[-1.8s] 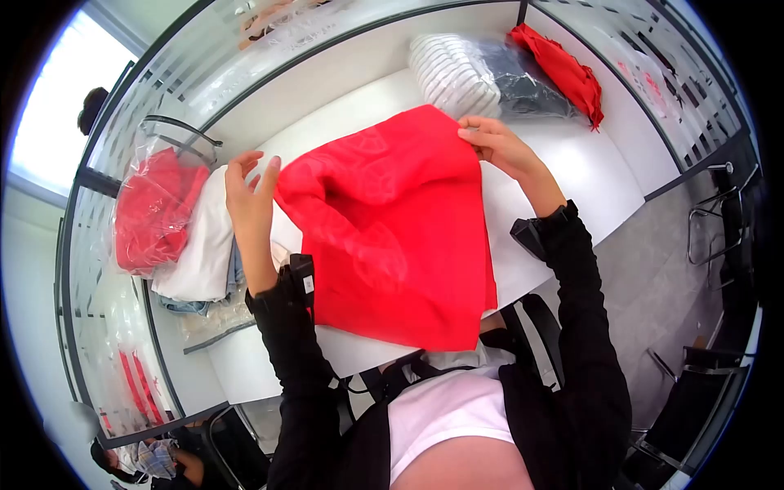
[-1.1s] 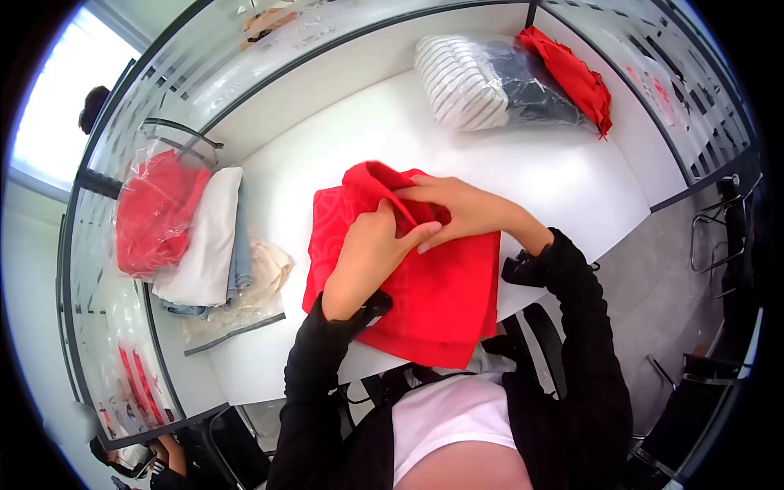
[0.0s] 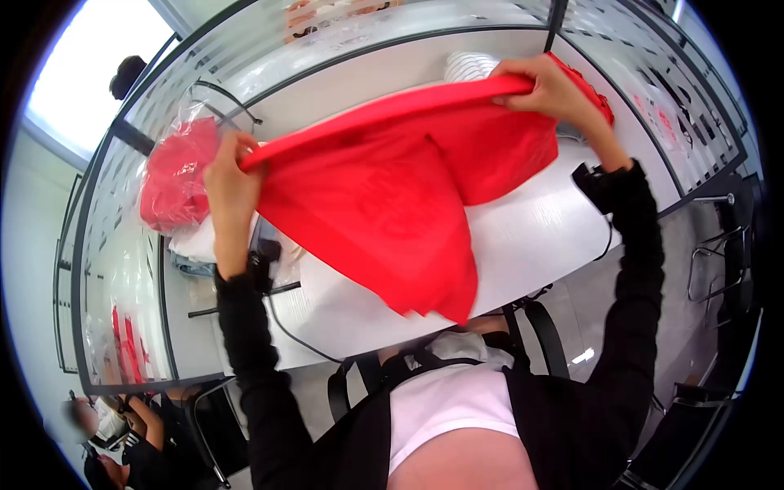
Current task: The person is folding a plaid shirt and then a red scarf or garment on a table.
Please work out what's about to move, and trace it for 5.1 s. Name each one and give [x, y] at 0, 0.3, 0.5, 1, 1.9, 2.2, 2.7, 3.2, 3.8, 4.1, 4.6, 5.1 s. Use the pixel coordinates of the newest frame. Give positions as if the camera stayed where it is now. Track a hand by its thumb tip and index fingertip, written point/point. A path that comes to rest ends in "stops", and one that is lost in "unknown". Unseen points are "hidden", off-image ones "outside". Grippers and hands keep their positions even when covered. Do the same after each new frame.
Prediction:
red patterned cloth: [404, 184] [372, 127] [366, 52] [420, 190] [416, 198] [420, 191] [426, 208] [396, 261] [403, 229] [408, 239] [420, 233] [419, 229]
left hand: [257, 159]/[251, 143] [140, 61]/[143, 40] unknown

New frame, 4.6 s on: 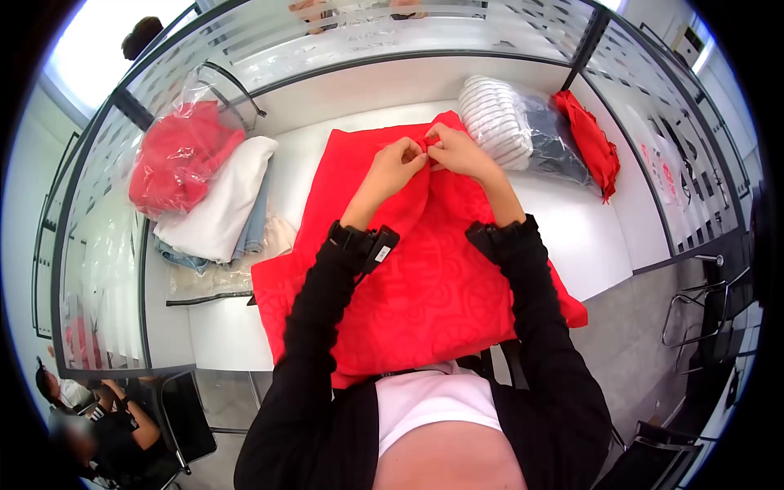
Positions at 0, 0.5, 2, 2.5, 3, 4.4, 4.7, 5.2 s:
red patterned cloth: [410, 257] [410, 255] [412, 256] [414, 251] [409, 256] [483, 247] [485, 258] [477, 206]
clear plastic bag with plaid shirt: hidden hidden hidden hidden hidden [398, 234] [396, 237] [381, 246]
red fringed scarf: hidden hidden hidden hidden hidden [382, 152] [383, 151] [355, 179]
left hand: [422, 158]/[417, 158] [428, 166]/[423, 165] [425, 176]/[425, 167] [424, 173]/[426, 152] [363, 145]/[365, 127] [339, 156]/[337, 144] [335, 152]/[340, 150] [344, 159]/[350, 145]
right hand: [429, 150]/[426, 144] [435, 152]/[433, 152] [428, 169]/[448, 167] [438, 169]/[455, 165] [474, 172]/[478, 160] [459, 165]/[452, 159] [426, 174]/[438, 146] [392, 214]/[382, 196]

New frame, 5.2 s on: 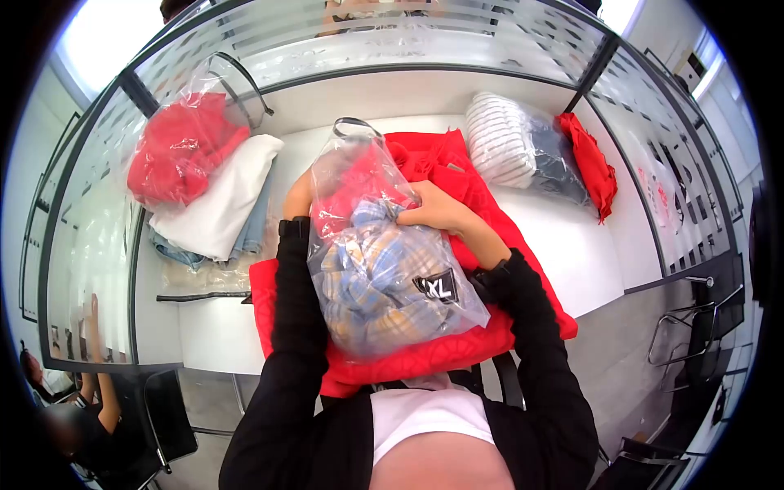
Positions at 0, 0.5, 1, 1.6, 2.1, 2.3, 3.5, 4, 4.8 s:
red patterned cloth: [480, 220] [417, 263] [407, 267] [399, 265] [409, 283] [415, 298] [437, 154] [414, 294] hidden
clear plastic bag with plaid shirt: [382, 255] [584, 94] [601, 124] stops
red fringed scarf: [361, 186] [606, 33] [637, 121] stops
left hand: [352, 165]/[358, 151] [364, 167]/[351, 155] [359, 168]/[350, 154] [356, 168]/[354, 155] [358, 180]/[378, 168] [391, 196]/[411, 191] unknown
right hand: [398, 224]/[388, 205] [621, 73]/[628, 56] [505, 182]/[513, 161] [455, 194]/[472, 174] [478, 299]/[475, 281] [505, 340]/[500, 330] unknown

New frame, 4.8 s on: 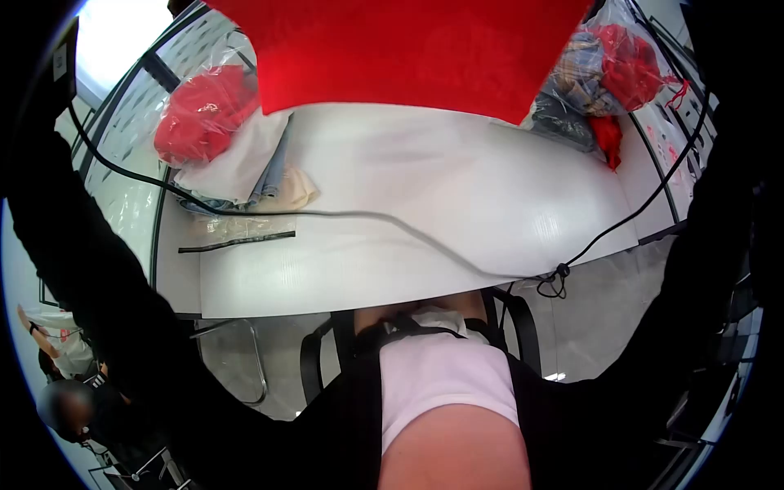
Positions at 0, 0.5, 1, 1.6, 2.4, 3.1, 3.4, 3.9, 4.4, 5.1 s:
red patterned cloth: hidden hidden hidden [414, 214] [397, 200] [407, 190] [406, 192] [384, 65] [395, 200] [393, 203]

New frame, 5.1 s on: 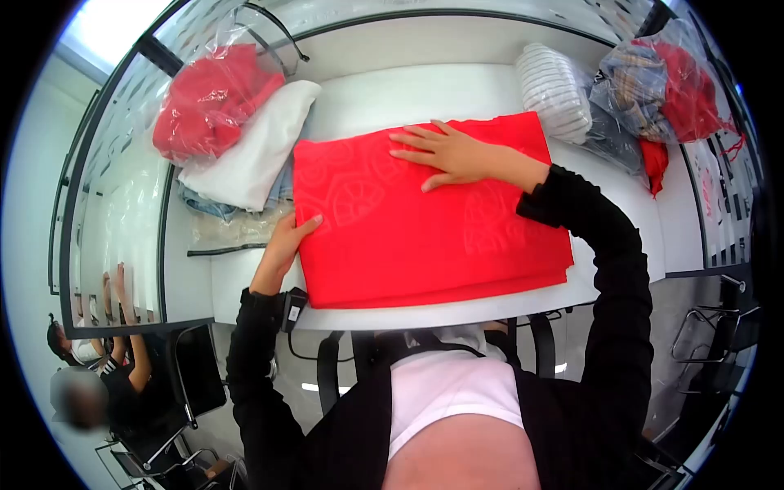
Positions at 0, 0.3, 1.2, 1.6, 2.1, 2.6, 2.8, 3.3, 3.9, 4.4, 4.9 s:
red patterned cloth: [426, 214] [425, 208] [514, 202] [511, 199] [490, 204] [426, 185] [418, 149] [425, 136] stops
clear plastic bag with plaid shirt: [652, 89] [652, 89] [652, 89] [652, 89] [652, 89] [652, 89] [652, 89] [655, 87] [655, 90] [650, 88] [656, 110]
red fringed scarf: [690, 94] [690, 94] [690, 94] [690, 94] [690, 94] [690, 94] [690, 94] [690, 94] [690, 103] [684, 102] [623, 127]
left hand: [319, 217]/[323, 213] [312, 216]/[316, 209] [518, 178]/[527, 154] [506, 145]/[526, 119] [494, 150]/[514, 126] [432, 132]/[449, 107] [422, 104]/[439, 81] [421, 191]/[439, 163] [428, 198]/[441, 164] [431, 212]/[442, 167] unknown
right hand: [422, 184]/[396, 145] [436, 142]/[428, 105] [563, 207]/[568, 185] [535, 233]/[541, 184] [505, 271]/[509, 206] [469, 269]/[446, 215] [452, 223]/[433, 173] unknown

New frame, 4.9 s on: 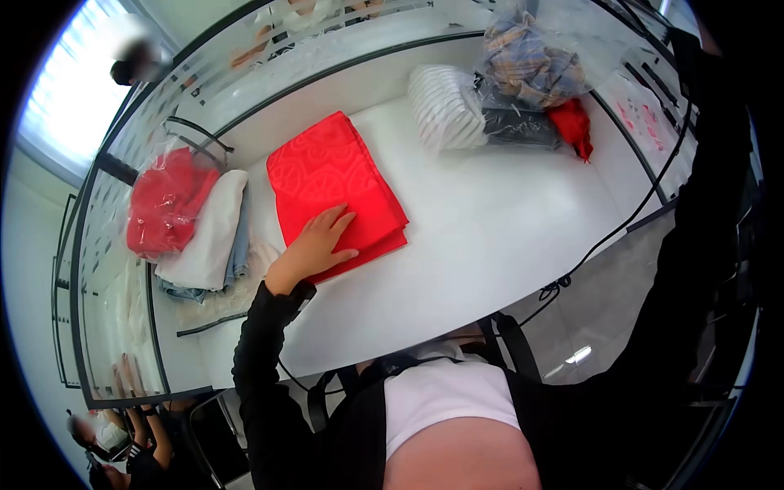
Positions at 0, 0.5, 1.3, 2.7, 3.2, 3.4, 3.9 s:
red fringed scarf: [512, 109] [391, 215] [382, 213] [393, 220] [394, 222] [388, 223] [395, 220]

